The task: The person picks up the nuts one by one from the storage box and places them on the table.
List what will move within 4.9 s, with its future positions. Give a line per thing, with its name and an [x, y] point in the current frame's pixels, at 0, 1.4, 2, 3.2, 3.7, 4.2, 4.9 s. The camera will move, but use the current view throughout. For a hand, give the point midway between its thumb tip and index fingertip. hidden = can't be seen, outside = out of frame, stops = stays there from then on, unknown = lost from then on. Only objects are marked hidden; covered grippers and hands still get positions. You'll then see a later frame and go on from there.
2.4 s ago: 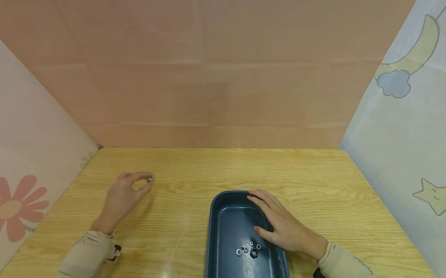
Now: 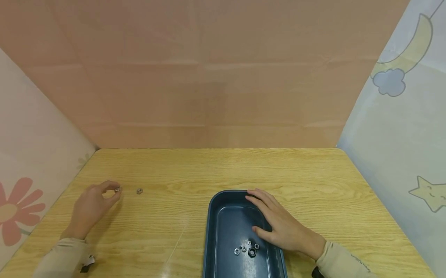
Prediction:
large silver hex nut: [118, 189] [115, 200] [115, 200] hidden hidden hidden [115, 200]
left hand: [121, 193] [117, 205] [118, 204] [136, 196] [143, 197] [156, 198] [172, 202]

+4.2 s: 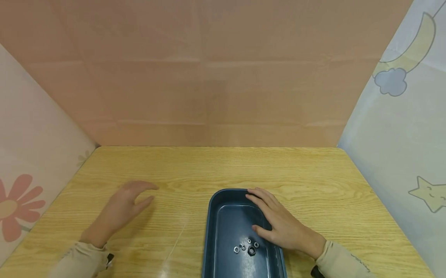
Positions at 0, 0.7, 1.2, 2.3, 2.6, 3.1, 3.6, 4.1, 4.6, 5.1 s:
left hand: [156, 196] [173, 200] [182, 204] [208, 214] [213, 217] [220, 221] [229, 226] [235, 230] [240, 235] [246, 240]

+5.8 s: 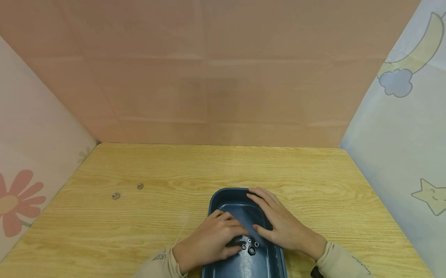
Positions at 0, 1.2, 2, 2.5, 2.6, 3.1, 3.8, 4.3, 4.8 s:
small silver hex nut: hidden [237, 248] [237, 248] [240, 246] [240, 246] [241, 244] [239, 233] [232, 220] [220, 206]
left hand: [250, 246] [245, 254] [244, 255] [247, 253] [247, 253] [247, 251] [244, 239] [236, 225] [225, 211]

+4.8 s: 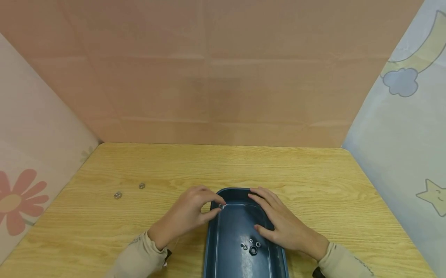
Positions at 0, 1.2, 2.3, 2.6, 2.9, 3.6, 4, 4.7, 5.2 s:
small silver hex nut: [221, 206] [203, 191] [184, 175] [179, 172] [175, 170] [167, 167] [163, 165] [157, 167] [155, 168]
left hand: [226, 211] [205, 195] [187, 178] [181, 175] [177, 173] [169, 170] [164, 168] [158, 169] [156, 170]

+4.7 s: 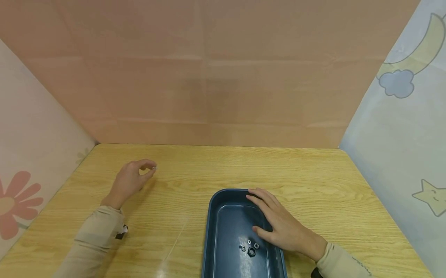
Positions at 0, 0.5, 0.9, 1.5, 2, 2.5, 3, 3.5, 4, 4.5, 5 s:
small silver hex nut: [154, 168] [152, 169] [151, 172] [150, 175] [150, 178] [150, 180] [151, 181] hidden hidden hidden hidden
left hand: [155, 170] [153, 172] [152, 173] [152, 177] [152, 181] [152, 183] [153, 183] [155, 180] [160, 178] [170, 180] [178, 183]

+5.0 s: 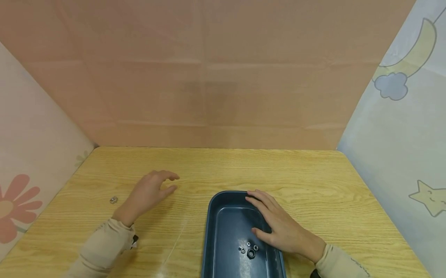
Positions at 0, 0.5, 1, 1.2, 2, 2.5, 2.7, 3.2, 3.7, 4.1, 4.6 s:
left hand: [178, 185] [187, 190] [200, 197] [202, 198] [220, 213] [228, 217] [230, 217] [228, 217] stops

